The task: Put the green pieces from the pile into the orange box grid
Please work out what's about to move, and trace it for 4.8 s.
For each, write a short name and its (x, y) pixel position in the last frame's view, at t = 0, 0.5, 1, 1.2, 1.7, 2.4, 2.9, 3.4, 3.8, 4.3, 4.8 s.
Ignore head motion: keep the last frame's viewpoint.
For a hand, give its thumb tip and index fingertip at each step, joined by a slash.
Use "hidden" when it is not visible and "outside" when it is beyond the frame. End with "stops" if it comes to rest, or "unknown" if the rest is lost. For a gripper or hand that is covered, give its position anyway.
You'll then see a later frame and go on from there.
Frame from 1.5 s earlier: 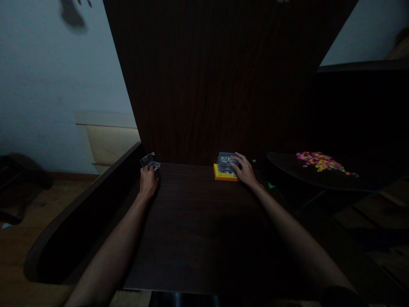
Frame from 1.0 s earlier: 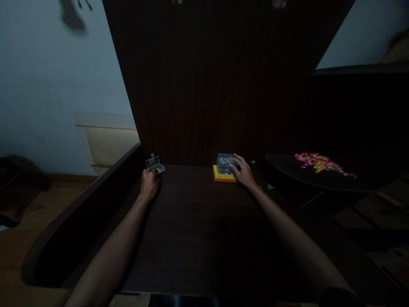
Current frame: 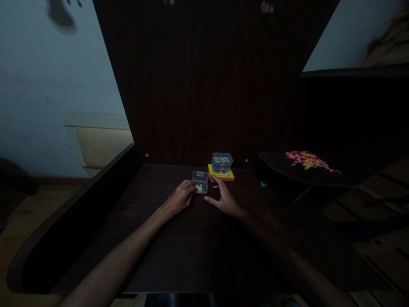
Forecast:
small clear hinged plastic box: (200, 185) (203, 191) stops
left hand: (194, 192)/(198, 193) (199, 199)/(202, 200) (198, 198)/(202, 181) (198, 199)/(204, 188) (198, 199)/(204, 190) (199, 199)/(206, 192) (198, 199)/(206, 191) (198, 199)/(206, 190) (197, 200)/(203, 189) stops
right hand: (205, 198)/(210, 175) (206, 198)/(209, 175) (206, 198)/(201, 189) stops

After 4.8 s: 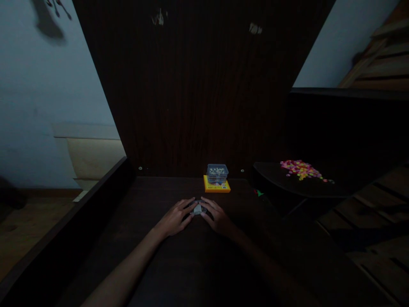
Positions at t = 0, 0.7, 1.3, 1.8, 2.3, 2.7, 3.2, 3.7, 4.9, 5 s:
small clear hinged plastic box: (198, 208) (217, 178) (219, 166) stops
left hand: (192, 217)/(199, 204) (192, 215)/(193, 196) (192, 214)/(195, 200) (191, 213)/(195, 200) (191, 213)/(195, 201) (192, 215)/(196, 204) (193, 228)/(197, 208) (191, 228)/(196, 209) unknown
right hand: (203, 214)/(198, 204) (222, 184)/(220, 175) (222, 169)/(218, 164) (222, 169)/(219, 164) (223, 181)/(220, 173) (206, 222)/(202, 209) stops

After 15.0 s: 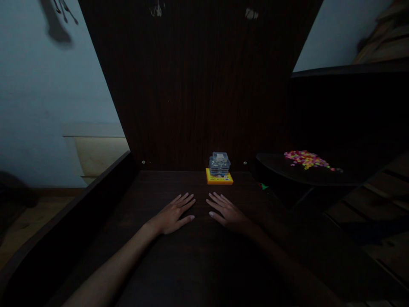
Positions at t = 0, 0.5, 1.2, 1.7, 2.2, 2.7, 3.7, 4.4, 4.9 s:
small clear hinged plastic box: (220, 157) (220, 157) (220, 157) (220, 157) (220, 157) (220, 157) (220, 158) (173, 189) (167, 186)
left hand: (193, 219)/(197, 201) (193, 219)/(197, 200) (193, 219)/(198, 201) (194, 219)/(197, 200) (193, 218)/(197, 201) (193, 219)/(197, 201) (190, 209)/(195, 198) (178, 196)/(177, 184) (171, 189)/(170, 179)
right hand: (210, 214)/(205, 201) (210, 214)/(205, 201) (210, 215)/(205, 201) (210, 214)/(205, 201) (210, 215)/(205, 201) (216, 200)/(211, 191) (221, 161)/(220, 155) (185, 195)/(176, 190) (174, 184)/(170, 182)

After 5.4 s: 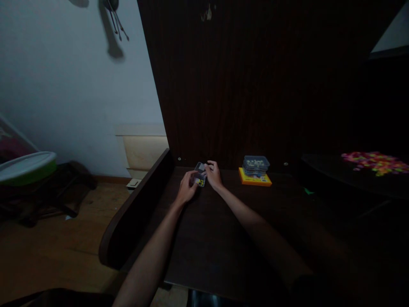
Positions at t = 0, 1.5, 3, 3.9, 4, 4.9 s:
small clear hinged plastic box: (199, 175) (184, 169) (176, 170) stops
larger clear plastic box of pale beads: (256, 163) (256, 163) (254, 162) (225, 180) (214, 186) (196, 193)
left hand: (196, 184)/(197, 173) (182, 178)/(181, 164) (179, 174)/(175, 175) (224, 196)/(209, 171) (220, 197)/(208, 177) (204, 197)/(194, 183)
right hand: (205, 164)/(207, 163) (193, 177)/(192, 168) (256, 167)/(249, 158) (231, 187)/(218, 178) (223, 195)/(210, 185) (204, 196)/(197, 189)

